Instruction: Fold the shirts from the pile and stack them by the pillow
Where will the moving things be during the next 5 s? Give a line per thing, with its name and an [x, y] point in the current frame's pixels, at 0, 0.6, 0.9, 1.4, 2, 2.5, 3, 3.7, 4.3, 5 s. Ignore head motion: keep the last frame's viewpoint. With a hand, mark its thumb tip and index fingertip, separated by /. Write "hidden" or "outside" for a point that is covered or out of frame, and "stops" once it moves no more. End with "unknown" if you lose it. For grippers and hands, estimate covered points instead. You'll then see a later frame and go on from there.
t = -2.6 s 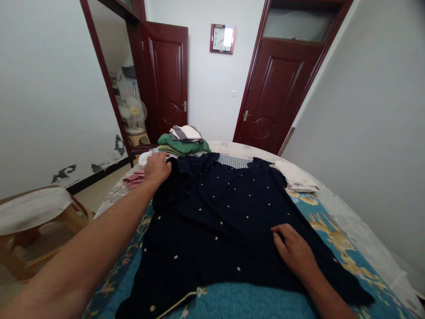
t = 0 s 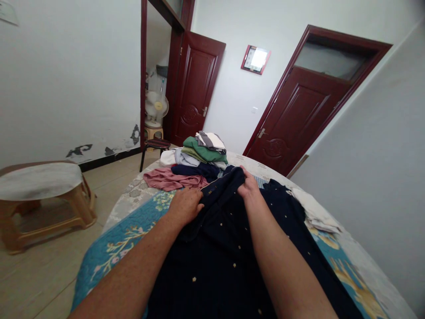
navy shirt with yellow dots: [236, 248] [235, 249] [235, 247] [234, 248] [236, 247] [241, 253] stops
left hand: [204, 207]/[204, 200] [201, 209]/[203, 205] [210, 208]/[207, 205] [208, 197]/[209, 195] [199, 190]/[196, 193] [193, 188]/[187, 192] [195, 188]/[194, 191] [193, 195]/[192, 197] [194, 189]/[190, 193] [195, 200]/[190, 206]
right hand: [241, 170]/[241, 166] [244, 172]/[244, 168] [244, 174]/[244, 171] [240, 171]/[240, 169] [225, 177]/[227, 170] [198, 234]/[195, 234] [214, 224]/[208, 224] [206, 229]/[200, 219] [193, 239]/[188, 225] [190, 247]/[187, 216]

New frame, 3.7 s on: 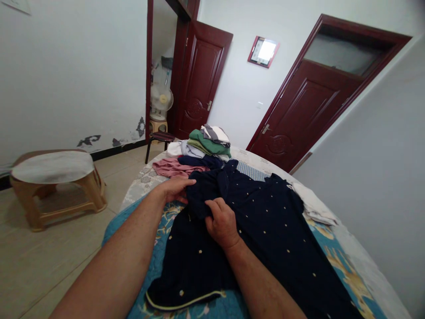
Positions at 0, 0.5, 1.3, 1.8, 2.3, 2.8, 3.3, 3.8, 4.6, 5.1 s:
left hand: [199, 182]/[197, 185] [200, 177]/[196, 180] [200, 186]/[196, 193] [193, 187]/[188, 184] [195, 176]/[188, 180] [189, 183]/[183, 182] [214, 175]/[220, 167] [215, 167]/[215, 164] [222, 168]/[218, 172] [208, 163]/[205, 157]
right hand: [210, 212]/[205, 203] [199, 219]/[195, 207] [196, 225]/[194, 199] [191, 232]/[186, 210] [188, 237]/[190, 236] [221, 204]/[218, 201] [221, 207]/[220, 191] stops

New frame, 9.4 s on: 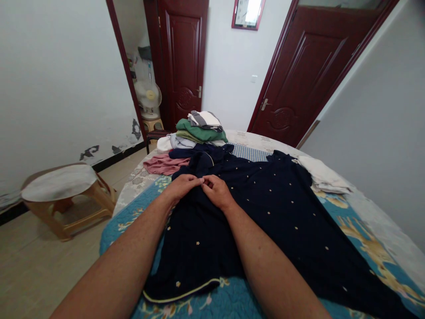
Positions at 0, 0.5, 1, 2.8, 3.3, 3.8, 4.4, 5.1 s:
left hand: [202, 181]/[200, 186] [200, 181]/[198, 182] [202, 180]/[200, 183] [204, 184]/[202, 184] [201, 183]/[204, 182] [202, 183]/[203, 182] [200, 187]/[204, 186] [199, 191]/[203, 190]
right hand: [202, 185]/[200, 180] [204, 185]/[203, 179] [205, 184]/[202, 180] [206, 184]/[204, 181] [208, 181]/[205, 182] [209, 183]/[207, 185] stops

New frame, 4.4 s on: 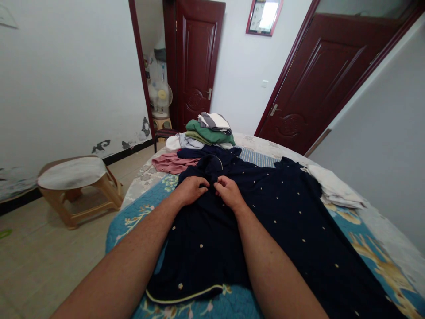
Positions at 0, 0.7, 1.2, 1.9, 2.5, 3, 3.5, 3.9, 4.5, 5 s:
left hand: [207, 189]/[211, 187] [205, 192]/[210, 192] [209, 184]/[209, 184] [208, 181]/[207, 182] [210, 181]/[206, 179] [209, 181]/[205, 179] [209, 183]/[201, 183] [207, 184]/[200, 183] [210, 188]/[205, 182] [209, 187]/[206, 181]

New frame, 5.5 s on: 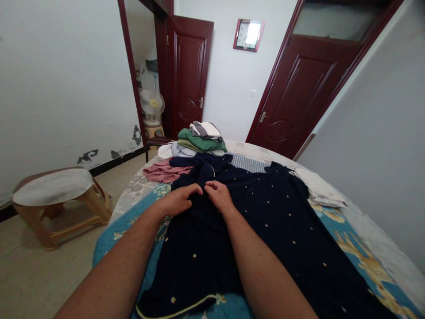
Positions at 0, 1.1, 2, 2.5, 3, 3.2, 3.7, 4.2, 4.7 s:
left hand: [189, 205]/[203, 196] [185, 191]/[188, 190] [189, 191]/[192, 189] [190, 189]/[192, 188] [193, 187]/[193, 188] [193, 186]/[193, 188] [195, 187]/[194, 188] [194, 187]/[194, 189] [193, 188]/[194, 184]
right hand: [205, 186]/[204, 185] [193, 187]/[197, 193] [199, 189]/[198, 183] [204, 182]/[207, 176] [203, 182]/[206, 179] [201, 183]/[207, 184] [199, 181]/[201, 185] unknown

